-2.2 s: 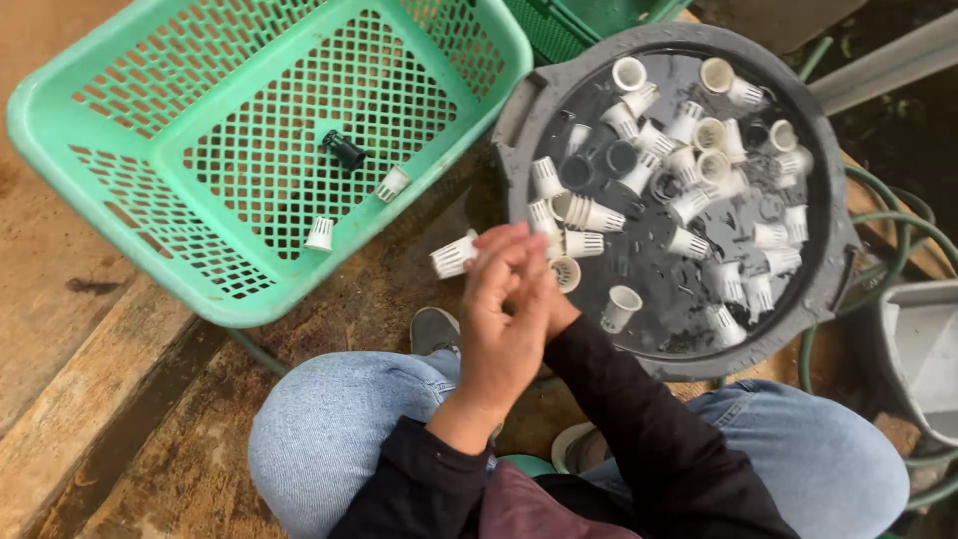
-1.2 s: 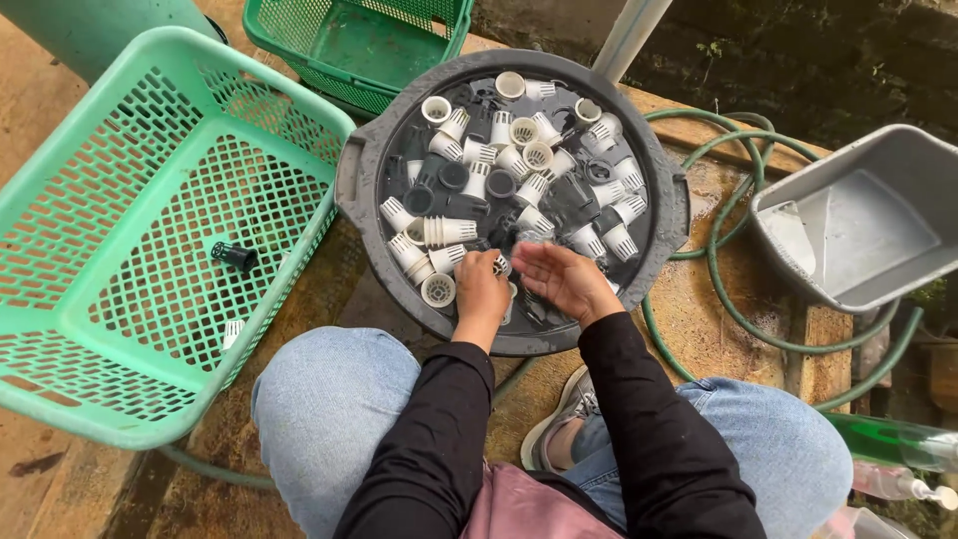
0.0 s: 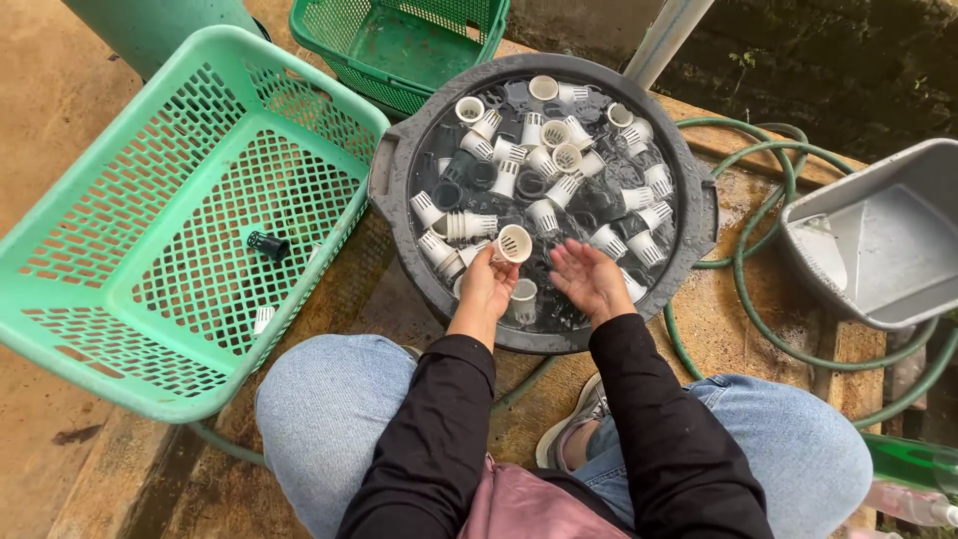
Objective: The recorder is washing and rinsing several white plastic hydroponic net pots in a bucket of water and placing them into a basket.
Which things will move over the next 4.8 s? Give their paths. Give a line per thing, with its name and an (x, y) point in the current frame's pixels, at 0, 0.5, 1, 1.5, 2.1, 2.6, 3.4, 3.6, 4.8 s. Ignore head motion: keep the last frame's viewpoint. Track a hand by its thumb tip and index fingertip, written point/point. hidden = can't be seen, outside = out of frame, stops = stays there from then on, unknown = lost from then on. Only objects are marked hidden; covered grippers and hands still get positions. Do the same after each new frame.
white slotted net pot: (512, 244) (518, 250) (532, 254) (538, 246) (561, 256) (551, 249) (554, 280) (548, 253) (337, 260)
white slotted net pot: (630, 286) (630, 286) (630, 286) (630, 286) (630, 286) (630, 286) (630, 286) (625, 284) (591, 273)
left hand: (487, 244)/(500, 246) (495, 249)/(510, 247) (504, 244)/(523, 241) (522, 237)/(526, 220) (510, 233)/(512, 246) (551, 259)/(543, 232) (530, 255)/(520, 244) (553, 266)/(546, 235) (364, 213)/(330, 209)
right hand: (587, 245)/(566, 242) (571, 249)/(563, 248) (545, 277)/(529, 251) (531, 274)/(526, 255) (557, 264)/(564, 254) (563, 244)/(551, 252) (559, 281)/(570, 278) (561, 253)/(555, 262) (599, 271)/(614, 266)

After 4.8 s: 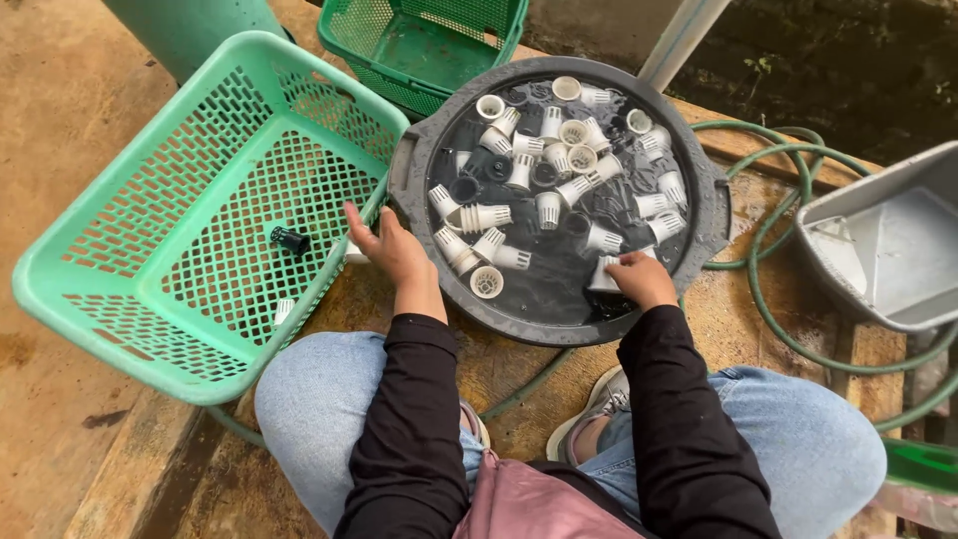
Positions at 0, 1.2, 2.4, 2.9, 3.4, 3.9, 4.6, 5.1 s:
white slotted net pot: (356, 252) hidden (583, 268) (581, 282) (579, 283) (614, 229) (267, 226) (267, 226)
white slotted net pot: (606, 274) (494, 234) (518, 235) (521, 233) (526, 237) (539, 246) (517, 228) (647, 199)
left hand: (383, 207)/(351, 203) (487, 238)/(496, 239) (515, 246)/(513, 232) (523, 245)/(523, 236) (527, 247)/(525, 236) (536, 254)/(534, 242) (528, 228)/(525, 211) (483, 137)/(459, 114)
right hand: (612, 271)/(629, 266) (514, 337)/(521, 342) (590, 266)/(600, 266) (595, 283)/(602, 284) (590, 284)/(593, 276) (616, 214)/(629, 213) (521, 217)/(523, 170) (647, 196)/(644, 174)

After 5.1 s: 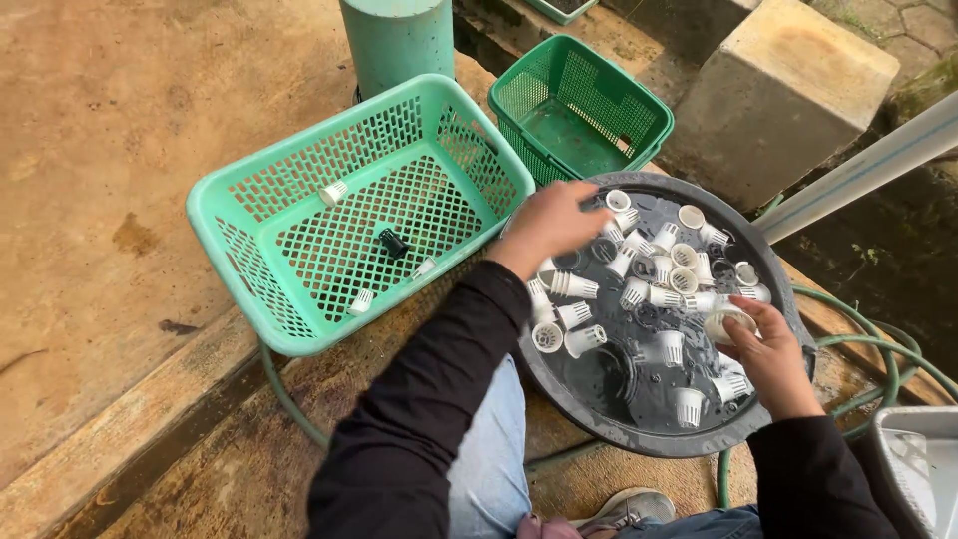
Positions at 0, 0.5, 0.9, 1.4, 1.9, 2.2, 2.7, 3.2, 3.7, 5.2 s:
white slotted net pot: (729, 322) (749, 324) (723, 313) (702, 313) (668, 329) (657, 331) (677, 316) (688, 309) (691, 314) (739, 322)
large mint-green plastic basket: (359, 217) (356, 212) (392, 244) (412, 223) stops
left hand: (609, 215)/(591, 190) (419, 291)/(407, 281) (474, 303)/(465, 295) (544, 168)/(539, 186) (647, 312)/(657, 317) (645, 317)/(643, 324) (677, 330)/(683, 305) (675, 305)/(680, 300) (679, 307)/(677, 305) (723, 338)/(752, 323)
right hand: (728, 320)/(730, 300) (748, 323)/(755, 306) (716, 320)/(728, 294) (690, 309)/(697, 292) (679, 331)/(680, 310) (663, 337)/(672, 317) (692, 319)/(685, 324) (700, 317)/(687, 315) (700, 319)/(691, 322) (762, 312)/(735, 324)

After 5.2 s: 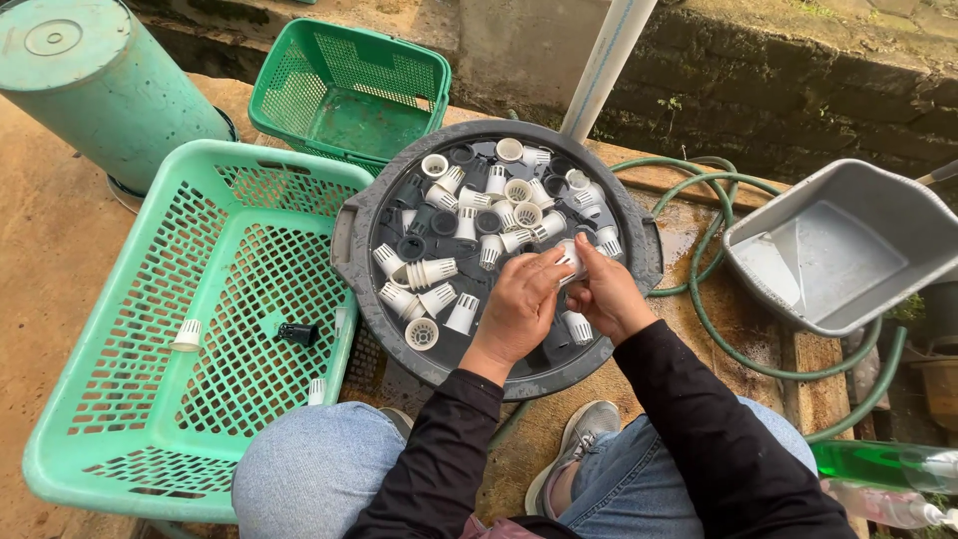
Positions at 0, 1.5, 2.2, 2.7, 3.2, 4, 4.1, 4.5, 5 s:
white slotted net pot: (566, 262) (520, 242) (549, 300) (529, 291) (562, 262) (517, 289) (501, 288) (475, 300) (485, 305)
left hand: (557, 288)/(569, 266) (498, 254)/(509, 239) (520, 266)/(553, 283) (498, 255)/(539, 265) (554, 283)/(548, 241) (529, 296)/(522, 263) (506, 284)/(497, 265) (476, 288)/(457, 281) (478, 296)/(486, 305)
right hand: (584, 239)/(569, 261) (599, 243)/(603, 250) (569, 284)/(563, 250) (580, 282)/(567, 264) (567, 275)/(558, 275) (529, 304)/(525, 298) (522, 292)/(520, 266) (523, 332)/(522, 338) (528, 309)/(520, 310)

